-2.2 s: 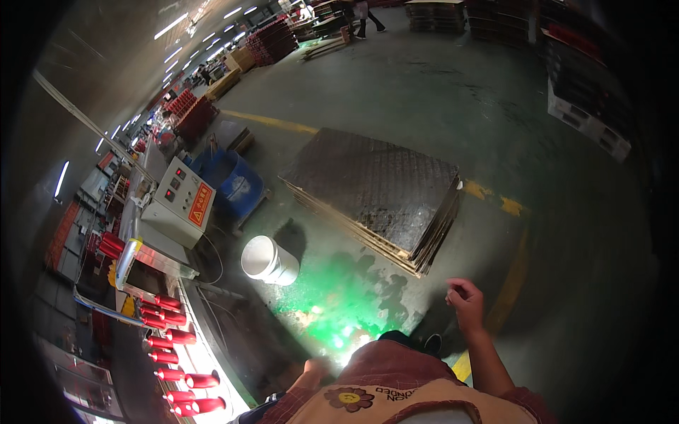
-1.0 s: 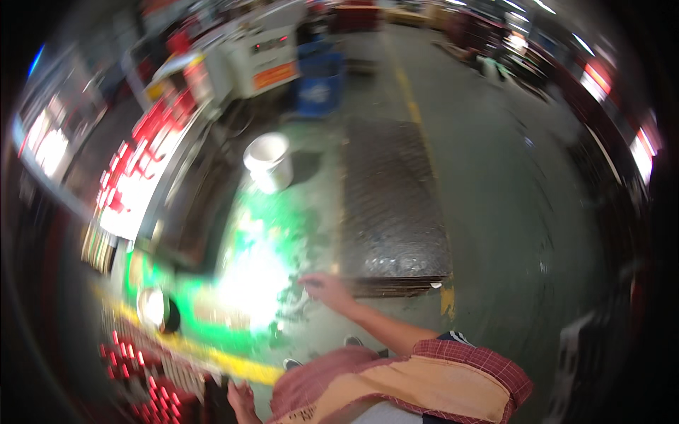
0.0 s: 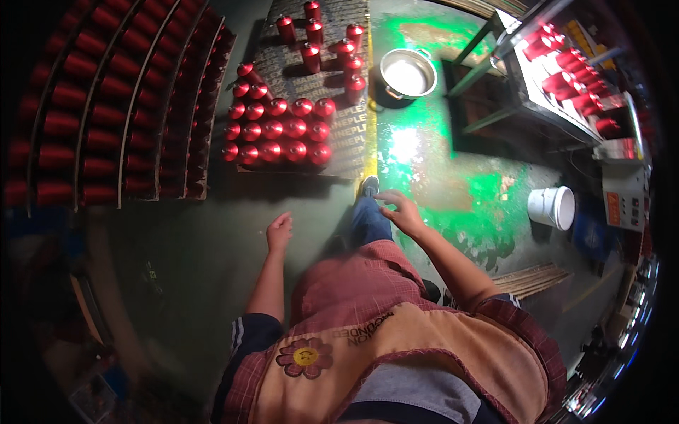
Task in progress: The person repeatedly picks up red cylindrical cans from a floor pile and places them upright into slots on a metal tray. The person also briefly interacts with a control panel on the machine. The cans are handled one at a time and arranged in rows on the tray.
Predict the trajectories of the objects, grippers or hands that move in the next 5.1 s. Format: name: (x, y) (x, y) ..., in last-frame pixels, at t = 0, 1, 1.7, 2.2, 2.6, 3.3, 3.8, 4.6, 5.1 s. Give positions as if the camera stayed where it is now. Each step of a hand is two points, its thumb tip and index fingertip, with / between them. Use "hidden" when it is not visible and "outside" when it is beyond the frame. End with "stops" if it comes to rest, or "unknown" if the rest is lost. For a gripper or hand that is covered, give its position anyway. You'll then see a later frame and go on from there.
red metal can: (295, 152) (293, 124) (359, 54) (401, 24) (405, 21) (314, 55) (307, 65) stops
red metal can: (318, 154) (312, 147) (425, 79) (452, 38) (459, 37) (405, 87) (358, 97) (349, 95) hidden
red metal can: (318, 130) (318, 130) (318, 130) (318, 130) (318, 130) (318, 130) (318, 130) (317, 138) (347, 109)
red metal can: (325, 108) (325, 108) (325, 108) (325, 108) (325, 108) (325, 108) (325, 108) (320, 108) (382, 54)
left hand: (290, 218)/(288, 212) (301, 142)/(303, 129) (338, 41)/(343, 40) (405, 23)/(413, 23) (412, 17)/(418, 17) (315, 51)/(309, 42) (311, 72)/(311, 66) (327, 129)/(327, 122) (334, 71)/(335, 67)
right hand: (382, 210)/(376, 196) (313, 144)/(302, 135) (447, 61)/(441, 57) (452, 28)/(440, 23) (451, 26)/(440, 20) (417, 67)/(414, 63) (354, 101)/(346, 93) (321, 108)/(312, 101) (409, 35)/(404, 29)

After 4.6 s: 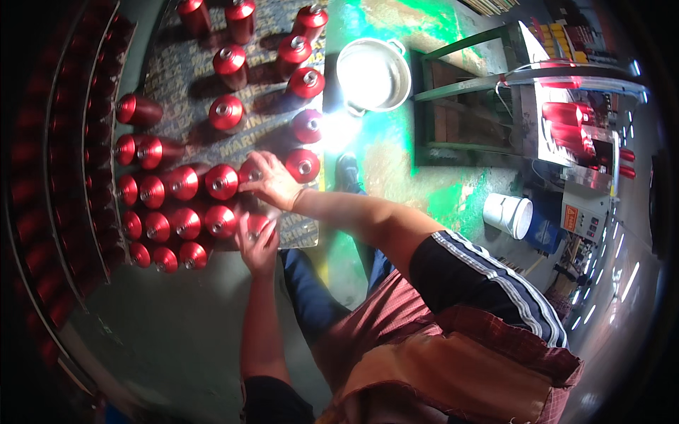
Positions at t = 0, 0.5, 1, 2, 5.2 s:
red metal can: (257, 228) (383, 219) outside hidden (607, 152)
red metal can: (255, 175) (499, 88) outside hidden (619, 160)
left hand: (273, 233)/(271, 224) (292, 215)/(288, 182) outside unknown
right hand: (258, 194)/(242, 186) (452, 100)/(438, 75) (506, 2)/outside (578, 21)/outside (586, 129)/(589, 124)

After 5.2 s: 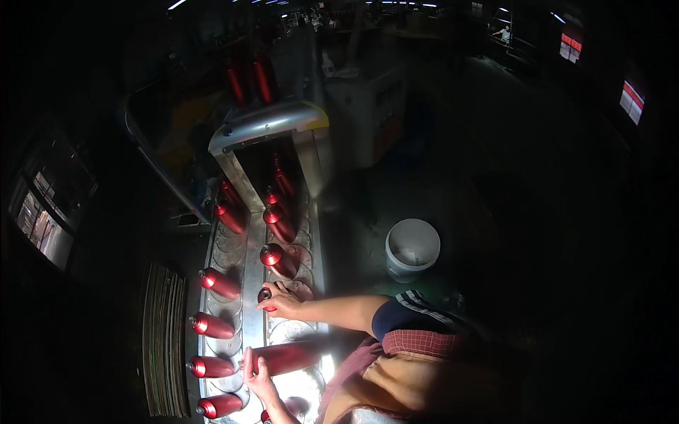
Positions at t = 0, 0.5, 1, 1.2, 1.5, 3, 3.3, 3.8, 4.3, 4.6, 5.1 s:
red metal can: (284, 358) (262, 298) (277, 268) (277, 268) (277, 268) hidden hidden hidden hidden hidden hidden
red metal can: (272, 300) (279, 237) (279, 237) (279, 237) (279, 237) hidden hidden hidden hidden hidden hidden
left hand: (253, 357)/(243, 346) (273, 299)/(265, 288) (291, 275)/(298, 266) (317, 291)/(329, 286) (309, 317)/(324, 314) outside outside outside outside outside outside
right hand: (264, 309)/(250, 301) (289, 267)/(278, 253) (330, 283)/(328, 279) (318, 306)/(320, 304) (323, 322)/(326, 322) outside outside outside outside outside outside

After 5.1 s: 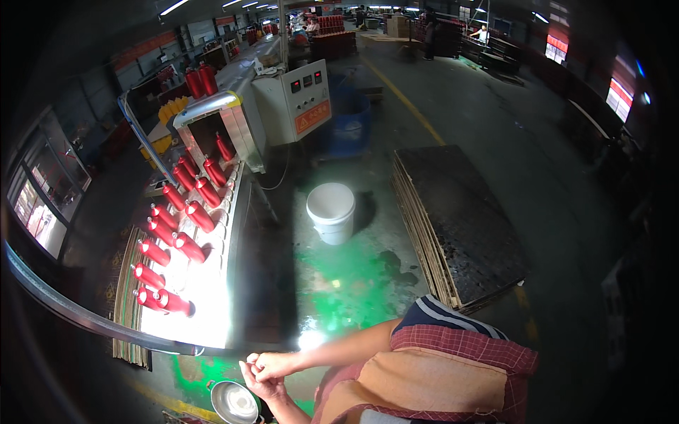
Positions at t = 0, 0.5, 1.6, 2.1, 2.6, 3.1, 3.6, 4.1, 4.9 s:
red metal can: hidden hidden outside outside outside outside outside outside (195, 405)
red metal can: hidden hidden outside outside outside outside outside (142, 422) (255, 374)
left hand: (238, 363)/(254, 358) (258, 380)/(265, 372) outside outside outside outside outside/(175, 422) outside/(156, 421) (175, 377)/(191, 370)
right hand: (261, 380)/(267, 375) (276, 397)/(276, 393) outside outside outside outside outside (139, 408)/(139, 418) (257, 348)/(251, 351)

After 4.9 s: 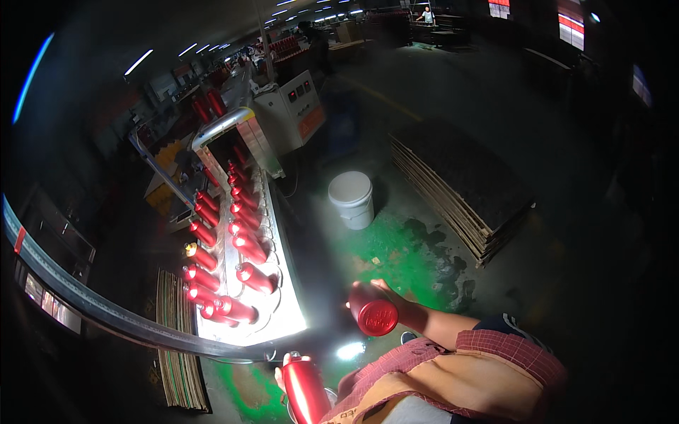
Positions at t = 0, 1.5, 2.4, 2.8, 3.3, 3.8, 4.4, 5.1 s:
red metal can: (304, 390) (223, 149) (225, 166) (191, 234) (165, 182) (181, 127) (181, 127) hidden
red metal can: (371, 308) (311, 178) (298, 176) (252, 185) (263, 175) (285, 158) stops
left hand: (270, 372)/(287, 356) (239, 225)/(253, 222) (256, 234)/(268, 225) (181, 260)/(188, 255) (183, 254)/(177, 249) (216, 226)/(214, 224) (228, 207)/(225, 203) (242, 172)/(242, 170)
right hand: (361, 290)/(353, 299) (303, 172)/(300, 175) (296, 163)/(287, 168) (257, 160)/(253, 162) (269, 159)/(267, 155) (292, 146)/(291, 141) stops

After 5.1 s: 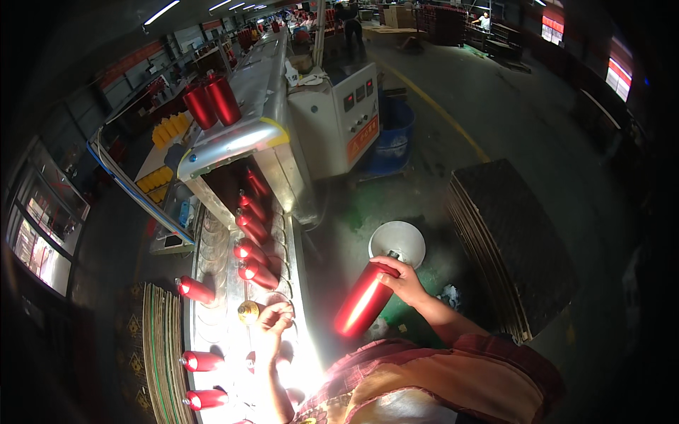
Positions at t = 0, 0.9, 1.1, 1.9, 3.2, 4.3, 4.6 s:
red metal can: (366, 300) (373, 328) (373, 324) (187, 324) (200, 372) hidden hidden
left hand: (289, 314)/(286, 306) (359, 326)/(361, 312) (356, 345)/(358, 325) outside (254, 348)/(246, 338) (237, 352)/(234, 345) (239, 355)/(233, 347)
right hand: (378, 278)/(372, 262) (383, 295)/(371, 279) (378, 303)/(366, 292) (181, 323)/(170, 314) (352, 286)/(345, 279) (335, 299)/(328, 294) (336, 303)/(329, 298)

